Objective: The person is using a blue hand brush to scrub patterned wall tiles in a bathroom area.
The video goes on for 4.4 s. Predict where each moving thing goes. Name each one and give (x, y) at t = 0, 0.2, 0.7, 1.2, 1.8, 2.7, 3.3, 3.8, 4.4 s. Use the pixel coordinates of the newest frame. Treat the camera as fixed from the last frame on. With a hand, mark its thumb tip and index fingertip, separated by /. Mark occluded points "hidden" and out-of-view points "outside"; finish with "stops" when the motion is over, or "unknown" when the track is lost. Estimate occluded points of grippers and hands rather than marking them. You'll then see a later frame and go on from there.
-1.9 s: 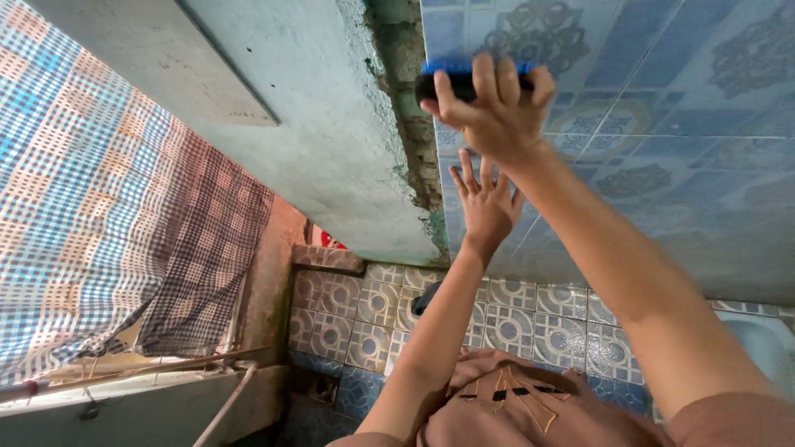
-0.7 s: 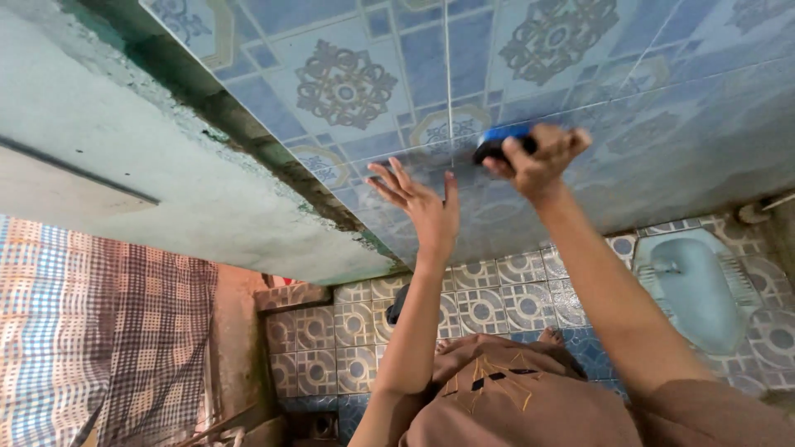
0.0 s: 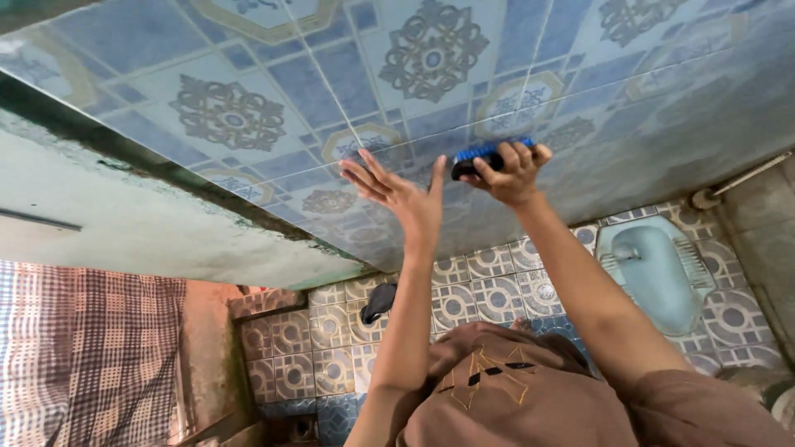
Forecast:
blue and black scrub brush: (494, 156) (531, 121) (528, 162) (546, 139) (544, 124) (529, 170) (546, 160) (635, 91) (615, 91)
left hand: (444, 159)/(364, 152) (448, 150)/(370, 145) (467, 164)/(408, 151) (479, 178)/(428, 157) (478, 180)/(428, 161) (476, 191)/(435, 162) stops
right hand: (468, 178)/(474, 158) (515, 139)/(532, 123) (502, 179)/(504, 174) (514, 151)/(520, 148) (508, 157)/(529, 125) (507, 188)/(504, 181) (518, 180)/(528, 170) (618, 110)/(649, 84) (616, 90)/(642, 85)

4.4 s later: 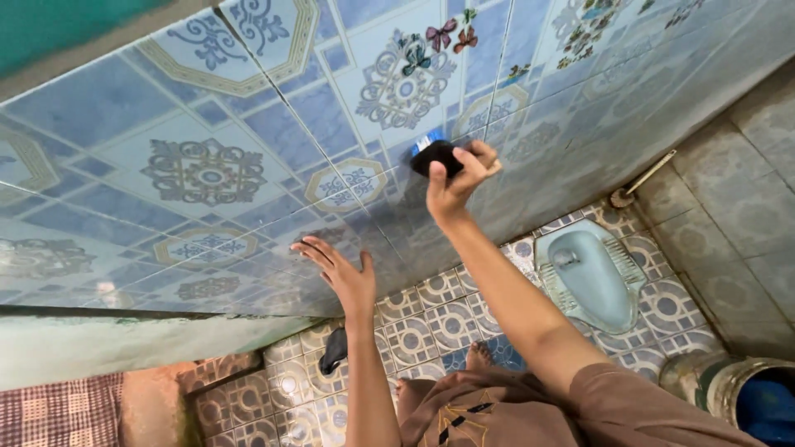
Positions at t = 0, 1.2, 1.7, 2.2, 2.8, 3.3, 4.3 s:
blue and black scrub brush: (443, 155) (522, 14) outside outside outside (633, 43) (495, 151)
left hand: (364, 250)/(308, 234) (393, 195)/(312, 204) (388, 175)/(306, 173) (386, 177)/(306, 174) (392, 181)/(310, 183) (388, 182)/(310, 181) (388, 186)/(315, 185)
right hand: (443, 155)/(466, 147) (507, 41)/outside outside outside outside (618, 54)/(651, 53) (488, 155)/(526, 147)

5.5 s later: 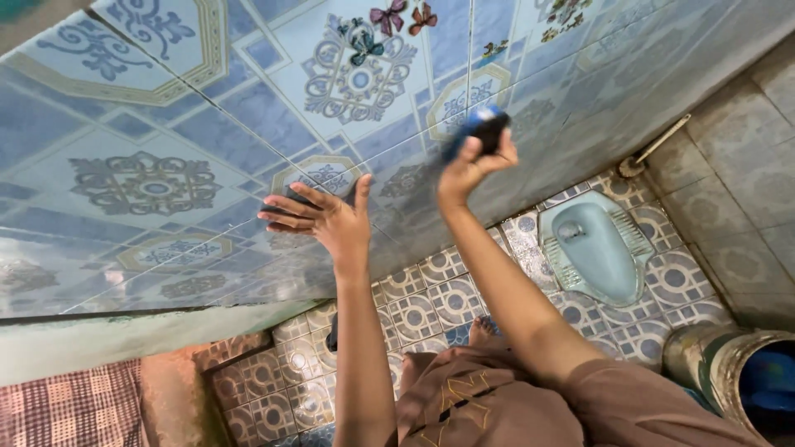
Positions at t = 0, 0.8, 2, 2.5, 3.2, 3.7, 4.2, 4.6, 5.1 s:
blue and black scrub brush: (482, 132) (557, 124) (561, 130) (596, 63) (411, 183) (352, 181) (418, 78) (324, 180) (285, 248)
left hand: (370, 173)/(292, 180) (371, 174)/(297, 178) (372, 177)/(301, 182) (376, 182)/(302, 191) (332, 214)/(275, 205) (286, 223)/(209, 231) (257, 251)/(174, 261) (228, 281)/(164, 279) (207, 303)/(142, 303)
right hand: (471, 140)/(504, 136) (576, 106)/(583, 119) (599, 108)/(581, 133) (594, 72)/(616, 70) (395, 202)/(425, 171) (350, 186)/(369, 189) (390, 114)/(425, 106) (309, 203)/(334, 172) (269, 268)/(268, 245)

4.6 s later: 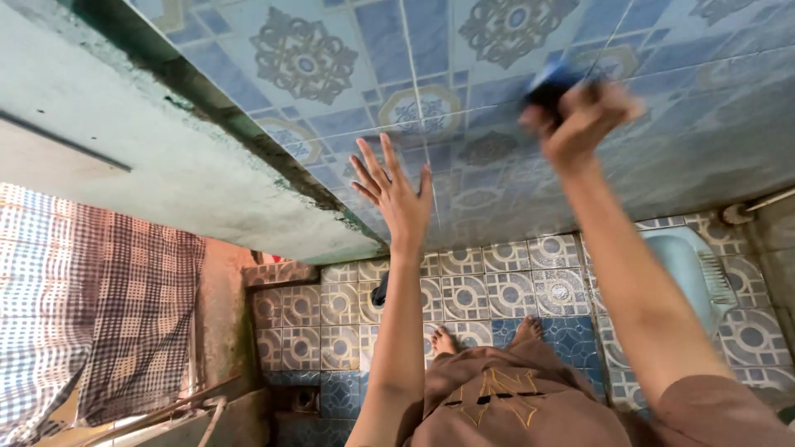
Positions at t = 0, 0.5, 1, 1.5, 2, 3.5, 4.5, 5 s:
blue and black scrub brush: (565, 91) (484, 152) (463, 172) (442, 152) (427, 82) (319, 38) outside outside
left hand: (427, 165)/(385, 139) (391, 183)/(350, 158) (380, 197)/(343, 162) (387, 204)/(354, 169) (395, 211)/(365, 180) (381, 198)/(333, 178) (585, 88)/(560, 53) (729, 22)/outside
right hand: (532, 113)/(583, 84) (451, 171)/(473, 143) (449, 180)/(443, 178) (422, 172)/(428, 156) (392, 122)/(424, 94) (282, 63)/(293, 24) (557, 12)/outside outside

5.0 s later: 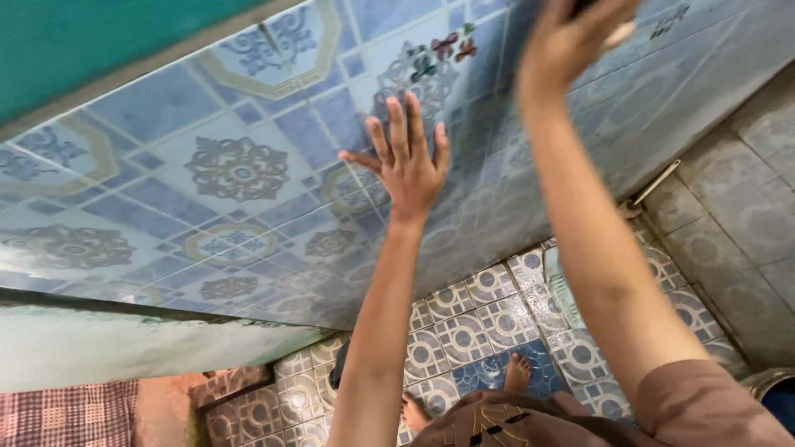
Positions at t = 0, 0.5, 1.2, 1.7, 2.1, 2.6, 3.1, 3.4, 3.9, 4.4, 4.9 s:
blue and black scrub brush: (569, 7) outside outside (602, 79) (576, 123) (520, 174) (502, 166) (516, 167) (498, 97) (480, 71) (475, 146)
left hand: (441, 123)/(412, 101) (457, 134)/(439, 114) (454, 137)/(434, 120) (455, 139)/(438, 124) (452, 146)/(438, 128) (445, 185)/(446, 165) (448, 210)/(435, 187) (442, 211)/(428, 189) (420, 190)/(376, 185) (413, 176)/(321, 182) (409, 178)/(320, 175)
right hand: outside outside (646, 7)/outside unknown

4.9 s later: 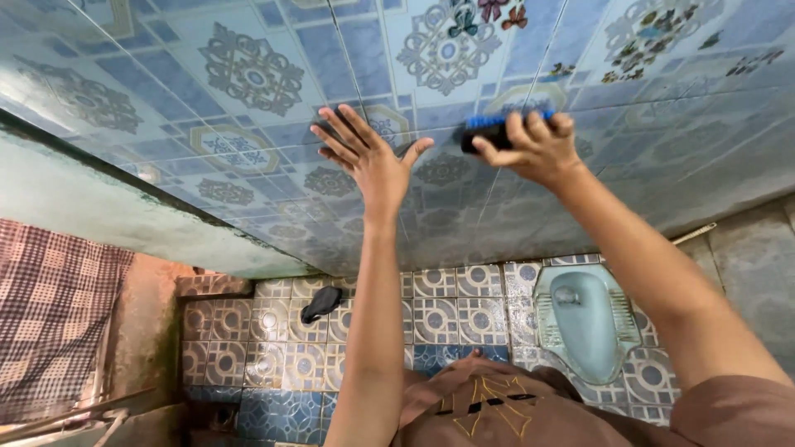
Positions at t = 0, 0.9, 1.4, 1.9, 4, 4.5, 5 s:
blue and black scrub brush: (507, 129) (453, 89) (418, 62) (421, 82) (241, 154) (179, 108) (112, 73)
left hand: (431, 141)/(343, 106) (400, 163)/(361, 128) (347, 181)/(311, 147) (306, 185)/(264, 153) (268, 172)/(193, 152) (261, 181)/(195, 155) (262, 189)/(214, 161)

